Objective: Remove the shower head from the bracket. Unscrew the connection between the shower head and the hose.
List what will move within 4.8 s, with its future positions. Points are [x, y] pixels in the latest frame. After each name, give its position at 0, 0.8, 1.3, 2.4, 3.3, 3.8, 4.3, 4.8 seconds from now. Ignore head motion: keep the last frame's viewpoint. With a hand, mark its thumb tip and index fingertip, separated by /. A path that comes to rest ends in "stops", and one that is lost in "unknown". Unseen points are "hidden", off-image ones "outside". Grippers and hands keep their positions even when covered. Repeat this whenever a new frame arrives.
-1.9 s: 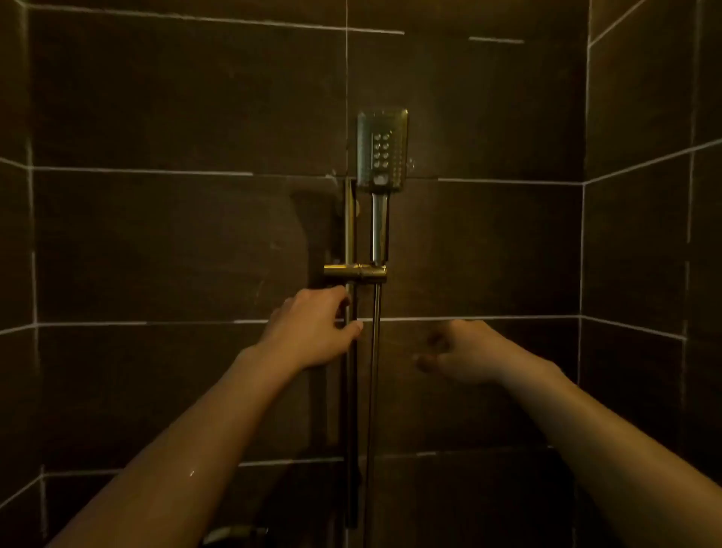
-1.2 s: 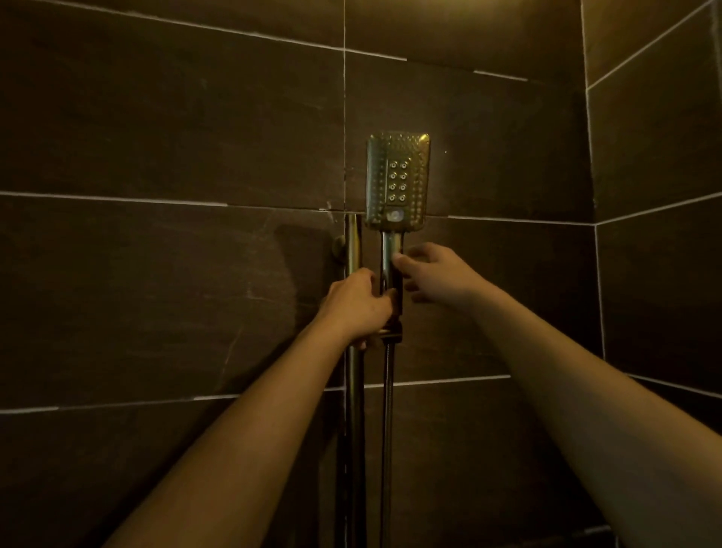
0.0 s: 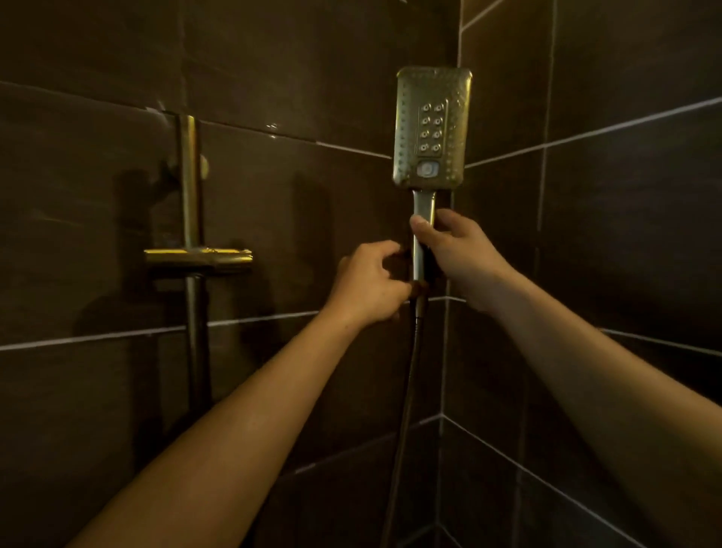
rectangular chrome shower head: [429, 160] [596, 547] outside outside outside outside outside outside
flexible metal shower hose: [404, 429] outside outside outside outside outside outside outside
left hand: [416, 288]/[403, 247] outside outside outside outside outside outside outside
right hand: [413, 215]/[409, 219] [497, 536]/[493, 542] outside outside outside outside outside outside

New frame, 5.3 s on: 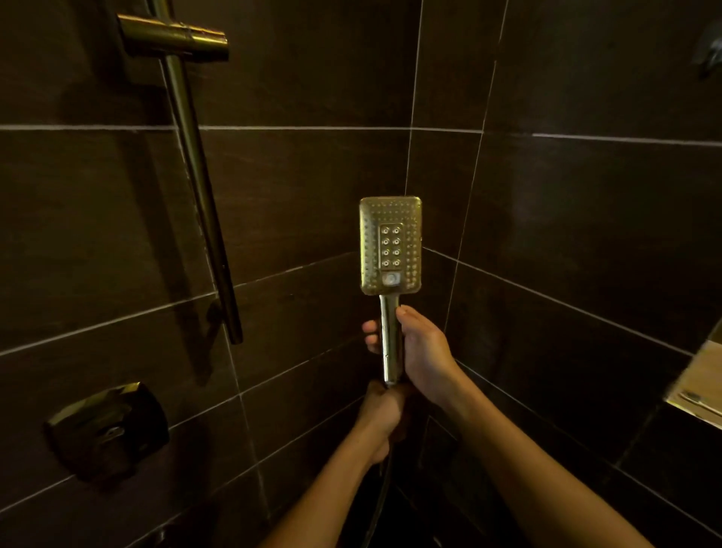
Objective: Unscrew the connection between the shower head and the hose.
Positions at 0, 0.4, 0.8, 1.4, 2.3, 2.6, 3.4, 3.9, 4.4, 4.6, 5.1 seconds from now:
rectangular chrome shower head: [390, 275] [403, 273] [386, 279] [387, 281] [401, 284] [400, 286] [384, 295] [396, 292] stops
flexible metal shower hose: [382, 492] [378, 495] [375, 500] [369, 502] [371, 506] [362, 504] [369, 520] [372, 520] [367, 517] [375, 520] [368, 516]
left hand: [413, 377]/[403, 381] [401, 383]/[398, 387] [400, 383]/[394, 388] [398, 382]/[394, 389] [396, 390]/[389, 388] [398, 385]/[387, 391] [401, 397]/[397, 402] [401, 397]/[395, 400] [398, 395]/[403, 407] [404, 401]/[400, 407] [393, 396]/[394, 403]
right hand: [397, 311]/[377, 307] [393, 309]/[375, 309] [391, 310]/[367, 317] [377, 319]/[377, 326] [392, 318]/[374, 327] [375, 328]/[376, 314] [374, 324]/[368, 335] [383, 324]/[381, 318] [368, 328]/[373, 328] [359, 319]/[359, 342] [388, 316]/[366, 328]

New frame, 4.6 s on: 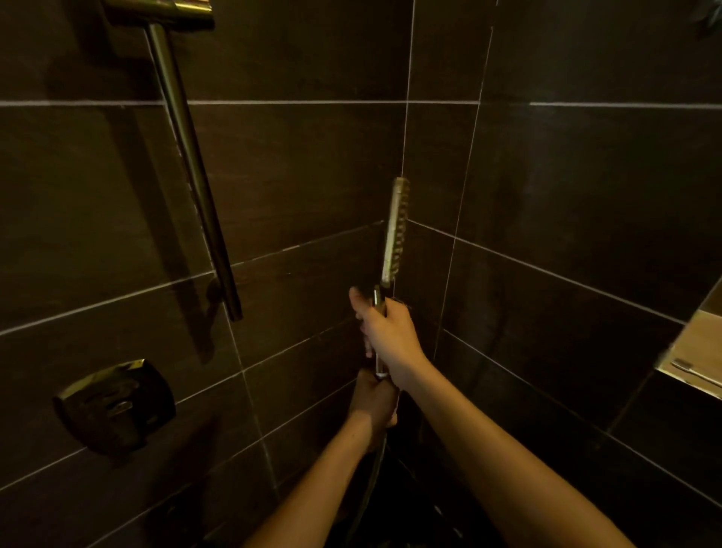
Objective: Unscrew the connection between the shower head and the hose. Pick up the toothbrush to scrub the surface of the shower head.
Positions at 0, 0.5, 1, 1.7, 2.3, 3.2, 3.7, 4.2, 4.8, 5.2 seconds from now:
rectangular chrome shower head: [391, 264] [390, 263] [386, 265] [364, 267] [354, 276] hidden hidden hidden [442, 199] [503, 244]
flexible metal shower hose: [372, 480] [365, 476] [363, 475] [334, 453] [316, 414] hidden hidden hidden [268, 320] [268, 320]
left hand: [400, 371]/[396, 377] [389, 366]/[390, 372] [395, 373]/[393, 367] [375, 356]/[365, 371] [336, 326]/[335, 335] unknown
right hand: [353, 290]/[354, 314] [382, 288]/[361, 301] [363, 300]/[371, 291] [365, 290]/[366, 294] [364, 295]/[360, 299] unknown

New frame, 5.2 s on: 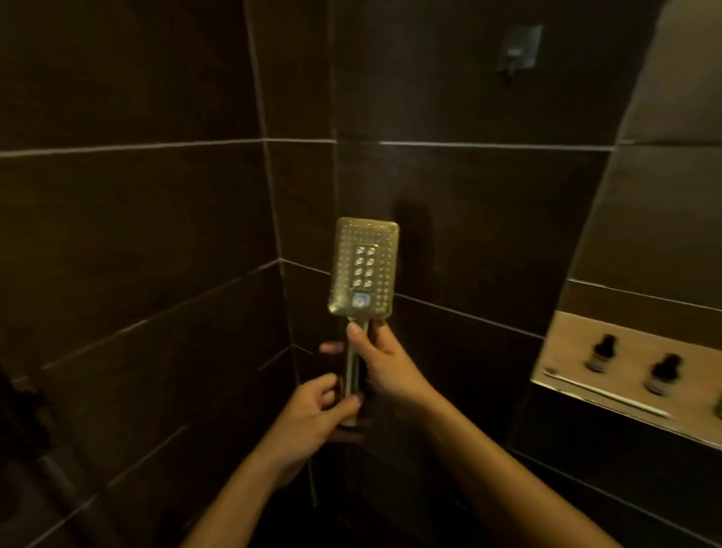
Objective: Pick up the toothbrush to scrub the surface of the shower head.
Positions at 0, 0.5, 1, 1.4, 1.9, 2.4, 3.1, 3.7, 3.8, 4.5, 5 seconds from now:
rectangular chrome shower head: [361, 295] [454, 358] [469, 385] [451, 396] [367, 437] [298, 480] [292, 485] [296, 486] [296, 486] [287, 487] [287, 496]
white toothbrush: [607, 393] [607, 393] [600, 390] [600, 375] [415, 449] [329, 444] [319, 480] [326, 477] [321, 502] [344, 441] [349, 459]
left hand: [357, 399]/[361, 384] [462, 453]/[458, 430] [491, 481]/[479, 439] [479, 492]/[467, 447] [371, 492]/[375, 492] [296, 541]/outside outside outside outside outside outside
right hand: [348, 328]/[341, 314] [518, 392]/[514, 385] [606, 399]/[595, 386] [603, 390]/[592, 383] [420, 444]/[413, 449] [339, 433]/[344, 438] [332, 461]/[341, 468] [337, 459]/[346, 467] [335, 487]/[341, 497] [356, 431]/[365, 439] [364, 444]/[374, 456]

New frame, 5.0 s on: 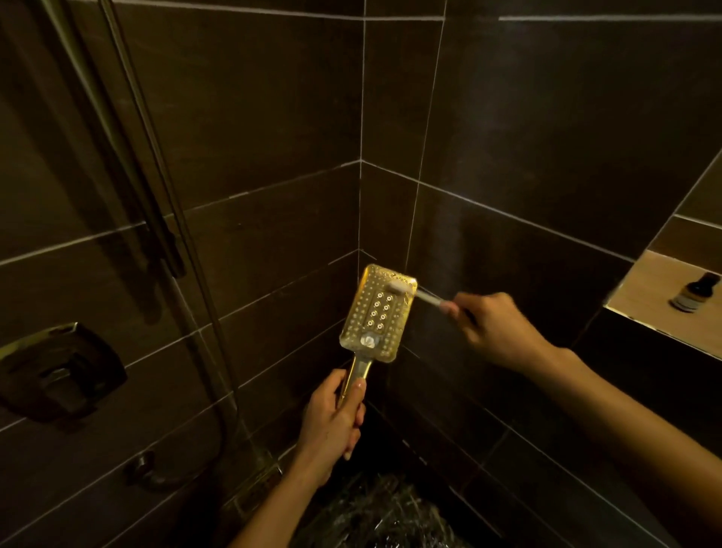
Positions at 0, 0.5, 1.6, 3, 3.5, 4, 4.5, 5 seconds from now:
rectangular chrome shower head: [370, 336] [373, 337] [375, 336] [380, 336] [387, 337] [389, 336] [391, 337] [382, 336]
white toothbrush: [438, 302] [427, 324] [438, 339] [453, 292] [447, 296] [428, 320] [420, 331] [434, 289]
left hand: [364, 379]/[369, 388] [366, 382]/[370, 394] [370, 380]/[373, 397] stops
right hand: [444, 306]/[449, 322] [432, 326]/[437, 339] [447, 338]/[449, 349] [459, 300]/[463, 312] [453, 301]/[460, 314] [434, 322]/[439, 335] [426, 330]/[426, 338] [437, 293]/[444, 308]

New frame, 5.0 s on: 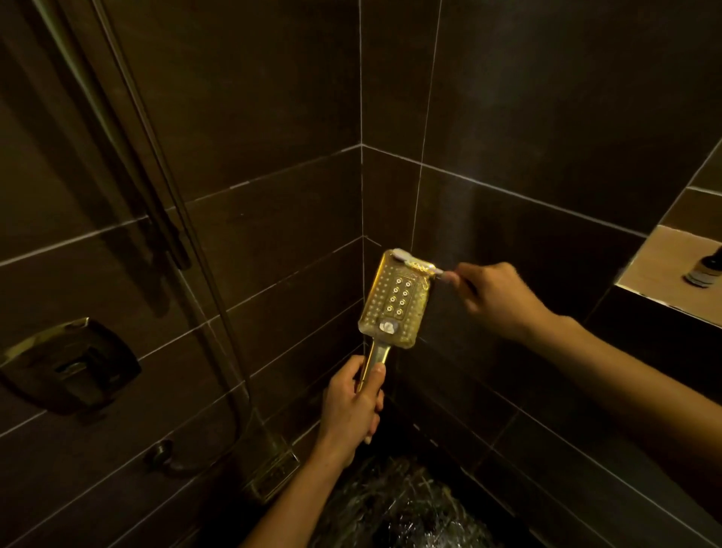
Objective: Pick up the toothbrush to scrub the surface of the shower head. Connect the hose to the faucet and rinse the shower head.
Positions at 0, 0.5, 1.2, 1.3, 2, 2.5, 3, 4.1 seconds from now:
rectangular chrome shower head: [389, 322] [386, 323] [387, 317] [388, 316] [431, 324] [487, 323] [521, 325] [498, 308]
white toothbrush: [440, 272] [442, 294] [455, 319] [453, 326] [497, 293] [539, 319] outside outside
left hand: [382, 362]/[385, 372] [381, 364]/[385, 373] [385, 360]/[391, 372] [386, 361]/[391, 375] [423, 365]/[427, 377] [477, 360]/[484, 369] [520, 363]/[525, 378] [501, 352]/[507, 367]
right hand: [444, 277]/[451, 292] [451, 298]/[456, 311] [461, 317]/[464, 326] [456, 329]/[460, 337] [498, 299]/[498, 315] [523, 326]/[518, 336] [717, 298]/[703, 293] [552, 320]/[540, 315]

